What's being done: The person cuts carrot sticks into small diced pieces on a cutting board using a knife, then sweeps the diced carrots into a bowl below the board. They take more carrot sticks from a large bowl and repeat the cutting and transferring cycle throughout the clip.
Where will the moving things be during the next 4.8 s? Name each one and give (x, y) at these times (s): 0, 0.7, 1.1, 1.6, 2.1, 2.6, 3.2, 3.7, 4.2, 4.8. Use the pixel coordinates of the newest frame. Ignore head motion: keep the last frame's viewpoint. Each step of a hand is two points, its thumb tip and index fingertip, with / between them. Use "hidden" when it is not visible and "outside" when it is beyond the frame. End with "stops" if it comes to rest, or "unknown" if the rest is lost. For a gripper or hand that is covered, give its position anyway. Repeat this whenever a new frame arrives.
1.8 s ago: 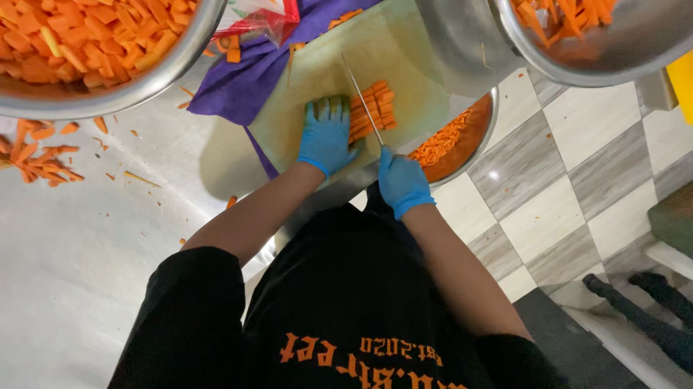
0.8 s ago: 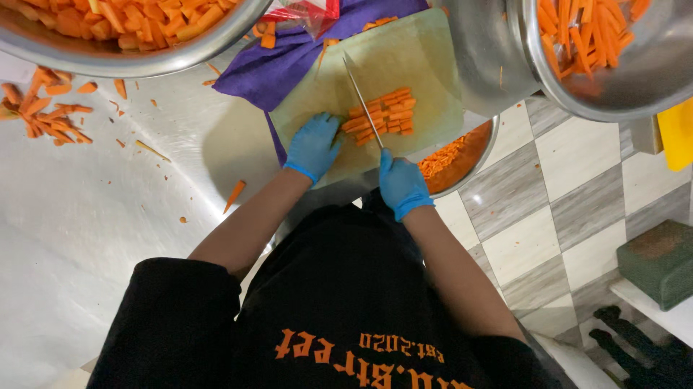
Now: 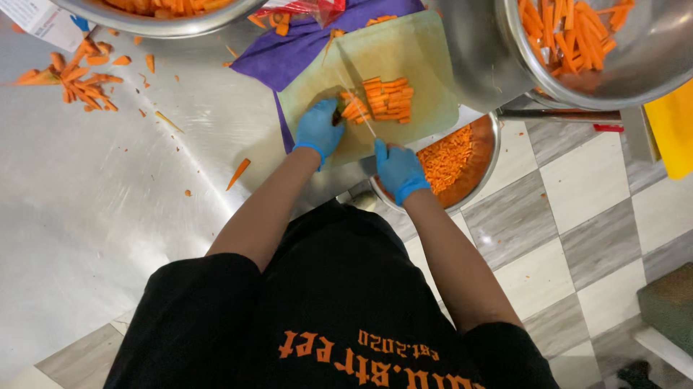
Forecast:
kitchen knife: (361, 106) (378, 121) (338, 181) (357, 123) (338, 134) (344, 140) (433, 170) (456, 231) (453, 280) (443, 284)
bunch of carrot sticks: (379, 102) (371, 104) (386, 98) (386, 98) (386, 98) (386, 98) (416, 95) (494, 136) hidden hidden
left hand: (342, 120)/(339, 102) (337, 104)/(328, 84) (299, 81)/(296, 73) (341, 129)/(339, 131) (337, 141)/(334, 134) (330, 141)/(318, 127) (391, 139)/(409, 58) (452, 167)/(489, 142) outside outside
right hand: (377, 140)/(383, 154) (395, 152)/(390, 176) (362, 195)/(369, 210) (369, 159)/(368, 166) (359, 168)/(367, 180) (362, 173)/(376, 171) (438, 204)/(425, 222) (453, 248)/(433, 259) (445, 294)/(423, 300) (435, 295)/(410, 299)

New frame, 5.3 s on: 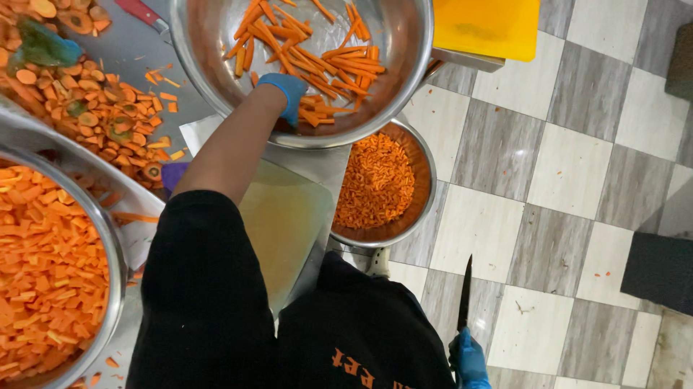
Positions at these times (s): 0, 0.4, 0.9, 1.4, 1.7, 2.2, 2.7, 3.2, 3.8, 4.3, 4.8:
kitchen knife: (465, 305) (463, 300) (466, 318) (472, 250) (372, 213) (373, 213) (347, 202) (329, 210) (327, 207) (314, 209) (322, 212)
bunch of carrot sticks: hidden hidden (363, 69) (246, 145) (274, 215) (236, 223) (297, 213) (291, 227) (294, 221) (301, 222) (311, 221)
pale green cutting board: (281, 227) (281, 227) (281, 227) (281, 227) (281, 227) (266, 230) stops
left hand: (291, 122)/(298, 94) (309, 79)/(306, 47) (353, 72)/(352, 58) (271, 153)/(255, 134) (276, 224)/(260, 212) (242, 232)/(224, 225) (313, 220)/(293, 204) (281, 237)/(266, 220) (298, 238)/(273, 216) (318, 249)/(283, 215) (322, 240)/(296, 216)
right hand: (465, 323)/(451, 340) (462, 318)/(447, 328) (464, 334)/(449, 350) (472, 280)/(458, 292) (397, 240)/(402, 254) (393, 244)/(395, 256) (368, 229)/(373, 242) (352, 235)/(358, 237) (351, 233)/(360, 235) (344, 234)/(355, 244) (348, 240)/(359, 252)

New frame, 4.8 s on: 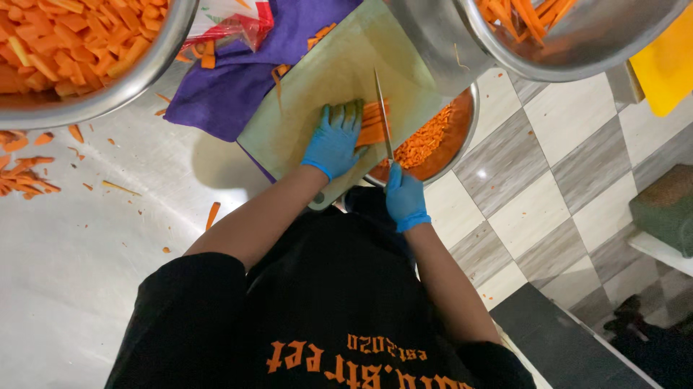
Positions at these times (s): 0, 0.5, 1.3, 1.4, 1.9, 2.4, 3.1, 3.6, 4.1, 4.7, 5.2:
kitchen knife: (384, 121) (376, 101) (365, 103) (363, 93) (356, 116) (359, 119) (352, 128) (345, 117) (360, 136) (319, 152) (312, 145)
left hand: (365, 148)/(358, 106) (365, 147)/(358, 106) (364, 145)/(357, 100) (365, 140)/(356, 92) (349, 150)/(352, 83) (347, 152)/(352, 90) (348, 161)/(352, 98) (338, 154)/(316, 85) (332, 149)/(325, 132) (309, 158)/(306, 157) (311, 160)/(307, 156)
right hand: (394, 165)/(390, 182) (381, 139)/(384, 158) (371, 137)/(373, 145) (372, 125)/(376, 143) (366, 141)/(371, 157) (372, 154)/(374, 173) (367, 166)/(372, 182) (367, 161)/(366, 171) (382, 179)/(381, 193) (347, 188)/(351, 198) (333, 175)/(335, 178)

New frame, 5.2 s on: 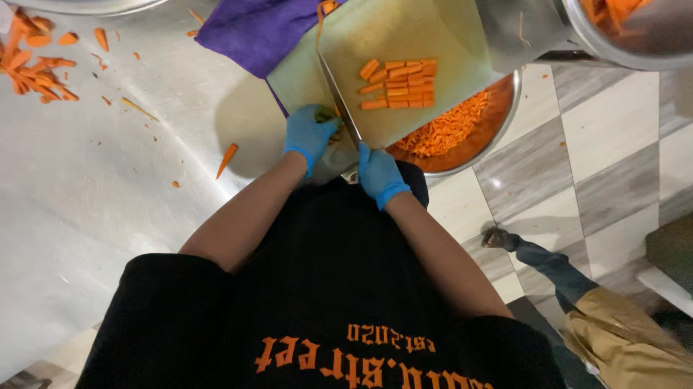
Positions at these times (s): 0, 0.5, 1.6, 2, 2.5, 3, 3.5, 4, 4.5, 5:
kitchen knife: (342, 108) (384, 151) (357, 125) (356, 131) (358, 119) (442, 191) (496, 194) (434, 130) (403, 107) (422, 118)
bunch of carrot sticks: (401, 84) (398, 82) (404, 86) (404, 86) (404, 86) (432, 88) hidden hidden hidden hidden
tapered carrot piece: (227, 160) (227, 160) (227, 160) (227, 160) (227, 160) (227, 160) (227, 160) (245, 140) (401, 107) hidden
left hand: (338, 122)/(335, 118) (373, 68)/(361, 52) (344, 115)/(336, 106) (344, 123)/(338, 111) (351, 120)/(339, 102) (409, 129)/(442, 56) (394, 174)/(407, 155) (257, 145)/(246, 134) (384, 116)/(383, 103) (326, 77)/(324, 61)
right hand: (358, 143)/(359, 147) (408, 183)/(403, 197) (380, 165)/(378, 176) (380, 171)/(379, 180) (385, 155)/(378, 178) (444, 223)/(425, 230) (485, 225)/(461, 234) (442, 172)/(432, 187) (418, 157)/(416, 166) (424, 148)/(408, 172)

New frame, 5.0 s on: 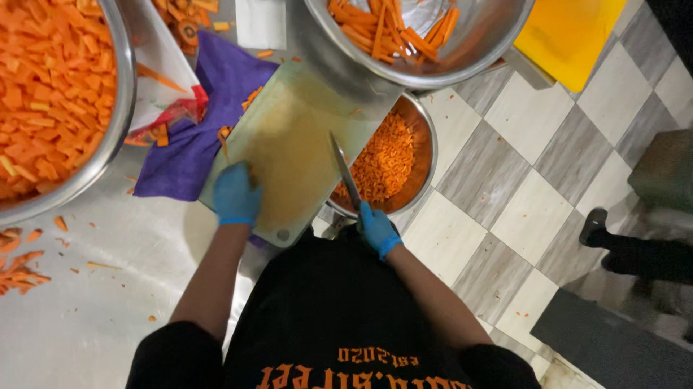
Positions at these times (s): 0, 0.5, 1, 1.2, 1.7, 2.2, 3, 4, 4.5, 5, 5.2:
kitchen knife: (346, 176) (431, 221) (414, 281) (407, 274) (406, 278) (402, 281) (397, 275) (398, 284) (399, 284) (401, 284) (427, 241)
bunch of carrot sticks: hidden hidden hidden hidden (375, 41) (380, 5) (375, 50) (406, 65) outside (353, 64) (311, 106)
left hand: (254, 178)/(247, 168) (340, 82)/(360, 66) (370, 20)/(373, 23) (361, 15)/(363, 2) (367, 58)/(377, 37) (383, 37)/outside (367, 51)/(368, 45) (407, 54)/(407, 53) outside outside (297, 111)/(299, 92)
right hand: (359, 198)/(357, 223) (430, 242)/(416, 260) (409, 299)/(394, 315) (404, 295)/(390, 312) (401, 299)/(387, 316) (397, 303)/(382, 317) stops

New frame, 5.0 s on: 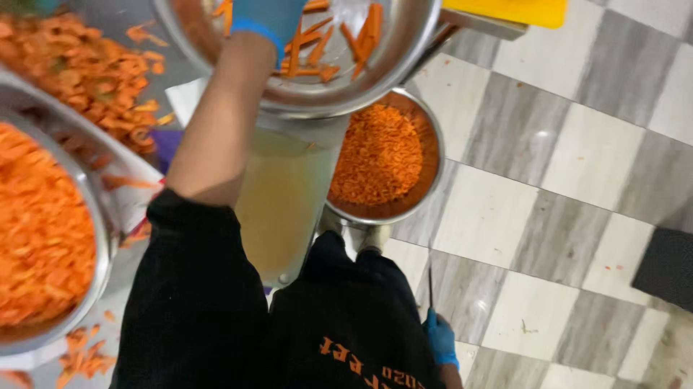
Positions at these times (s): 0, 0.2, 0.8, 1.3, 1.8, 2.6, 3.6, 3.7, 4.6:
kitchen knife: (430, 283) (444, 234) (328, 181) (335, 182) (348, 186) (340, 180) (317, 187) (314, 186) (293, 183)
bunch of carrot sticks: (287, 105) (259, 162) (279, 194) (285, 189) (274, 198) (284, 191) (280, 196) (283, 193) (290, 192)
left hand: (312, 6)/outside (248, 171)/(242, 156) (284, 221)/(256, 190) (286, 221)/(280, 202) (254, 184)/(253, 178) (274, 191)/(263, 181) (292, 215)/(272, 195) (294, 209)/(278, 198) (297, 212)/(273, 189)
right hand: (431, 304)/(425, 318) (443, 263)/(434, 278) (352, 209)/(362, 211) (357, 210)/(367, 210) (367, 213)/(376, 219) (358, 209)/(367, 209) (344, 214)/(353, 218) (342, 215)/(352, 218) (323, 207)/(341, 216)

